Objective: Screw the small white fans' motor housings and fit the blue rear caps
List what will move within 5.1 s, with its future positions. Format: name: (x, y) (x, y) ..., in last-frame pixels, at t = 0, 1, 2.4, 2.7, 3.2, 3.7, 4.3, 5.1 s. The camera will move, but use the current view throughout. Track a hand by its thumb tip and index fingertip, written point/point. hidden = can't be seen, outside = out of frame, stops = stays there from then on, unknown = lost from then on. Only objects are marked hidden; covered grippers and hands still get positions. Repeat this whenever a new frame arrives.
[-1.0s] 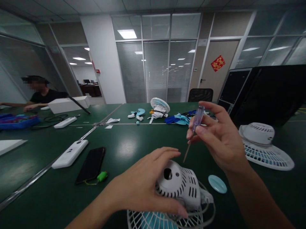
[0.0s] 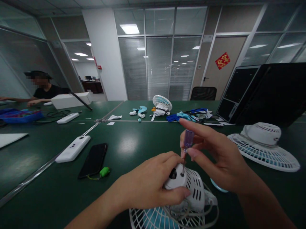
small white fan: (177, 200) (177, 200) (170, 210) (171, 209) (168, 209) (165, 213) (162, 219) (170, 211)
purple-handled screwdriver: (186, 148) (191, 151) (203, 162) (203, 165) stops
round blue rear cap: (219, 186) (219, 186) (219, 186) (219, 186) (218, 168) (171, 172) (166, 177) (174, 175)
left hand: (188, 197)/(187, 174) (188, 197)/(189, 170) (189, 193)/(188, 167) (188, 192)/(189, 167) (192, 197)/(187, 163) (190, 196)/(178, 144) (188, 203)/(185, 173) (185, 204)/(185, 162)
right hand: (187, 150)/(181, 119) (187, 149)/(187, 128) (199, 163)/(204, 165) (208, 167)/(214, 171) (216, 165)/(212, 166) (173, 167)/(169, 168) (169, 180)/(164, 170) (173, 179)/(169, 168)

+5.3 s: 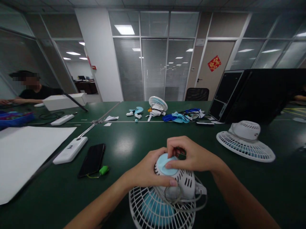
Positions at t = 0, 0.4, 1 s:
small white fan: (165, 196) (165, 197) (158, 194)
left hand: (179, 187)/(179, 157) (179, 187)/(178, 158) (148, 198)/(157, 135)
right hand: (164, 168)/(171, 162) (164, 170)/(164, 162) (161, 222)/(148, 168)

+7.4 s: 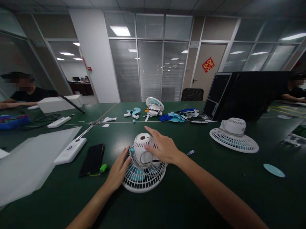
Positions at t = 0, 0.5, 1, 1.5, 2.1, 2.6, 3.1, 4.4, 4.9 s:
small white fan: (144, 163) (152, 163) (151, 163) (151, 163) (151, 163) (151, 163) (151, 165) (152, 174) (152, 175)
round blue rear cap: (274, 170) (269, 168) (233, 164) (189, 170) stops
left hand: (130, 157)/(130, 148) (139, 165)/(136, 149) (139, 165)/(135, 149) (139, 165)/(135, 149) (139, 165)/(135, 149) (140, 167)/(136, 149) (139, 171)/(135, 150) (160, 159)/(163, 143) (160, 159)/(163, 144)
right hand: (144, 146)/(145, 127) (252, 161)/(254, 159) (227, 169)/(223, 160) (188, 191)/(182, 170) (200, 167)/(194, 156) (206, 178)/(202, 178) (184, 152)/(181, 150) (157, 146)/(155, 148) (158, 148)/(154, 150)

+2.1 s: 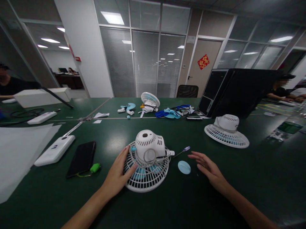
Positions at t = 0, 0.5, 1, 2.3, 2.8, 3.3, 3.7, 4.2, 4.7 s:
small white fan: (146, 161) (147, 161) (147, 162) (149, 173) (149, 175) (149, 175) (150, 174) (150, 173) (149, 176)
purple-handled screwdriver: (183, 151) (183, 151) (183, 151) (183, 151) (183, 151) (183, 151) (183, 151) (183, 151) (188, 139)
left hand: (134, 163)/(130, 146) (135, 165)/(130, 146) (134, 169)/(130, 148) (157, 157)/(160, 140) (157, 157)/(160, 141) (156, 157)/(160, 140) (156, 156)/(160, 139) (156, 155)/(158, 140) (156, 159)/(158, 145)
right hand: (196, 163)/(190, 152) (201, 174)/(197, 174) (182, 150)/(179, 147) (154, 143)/(152, 146) (154, 146)/(151, 148) (153, 146)/(154, 149) (176, 133)/(175, 133) (182, 158)/(178, 143) (187, 144)/(188, 144)

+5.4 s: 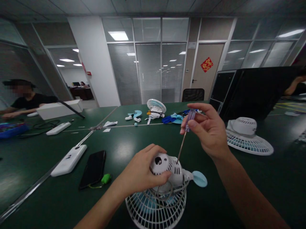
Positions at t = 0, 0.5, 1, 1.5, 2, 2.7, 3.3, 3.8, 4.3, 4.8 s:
purple-handled screwdriver: (186, 132) (172, 136) (168, 138) (171, 135) (172, 136) (170, 138) (168, 139) (168, 138) (164, 138) (168, 139)
right hand: (187, 121)/(188, 108) (173, 133)/(173, 117) (169, 140)/(164, 122) (171, 131)/(167, 117) (174, 129)/(172, 121) (169, 135)/(170, 123) (172, 133)/(169, 122) (171, 132)/(167, 121) (170, 133)/(162, 119) (168, 135)/(166, 122)

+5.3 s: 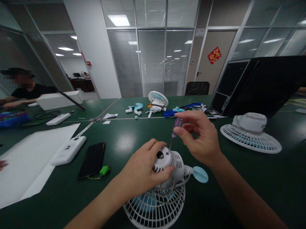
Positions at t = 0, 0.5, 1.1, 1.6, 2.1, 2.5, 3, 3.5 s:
small white fan: (158, 188) (158, 188) (159, 188) (156, 190) (154, 191) (151, 190) stops
purple-handled screwdriver: (174, 134) (179, 132) (191, 129) (193, 145) (199, 165) (191, 182) (191, 182) hidden
round blue rear cap: (200, 174) (200, 174) (200, 174) (200, 174) (200, 176) (204, 151) (144, 163) (147, 159)
left hand: (171, 167)/(170, 149) (168, 163)/(169, 147) (171, 164)/(169, 157) (171, 166)/(168, 158) (171, 170)/(169, 151) (166, 176)/(162, 131) (174, 177)/(158, 128) (175, 177)/(158, 129)
right hand: (173, 128)/(173, 117) (173, 127)/(178, 119) (178, 120)/(196, 121) (194, 144)/(200, 150) (196, 167)/(201, 168) (207, 146)/(206, 149) (156, 152)/(156, 155) (155, 150)/(162, 153)

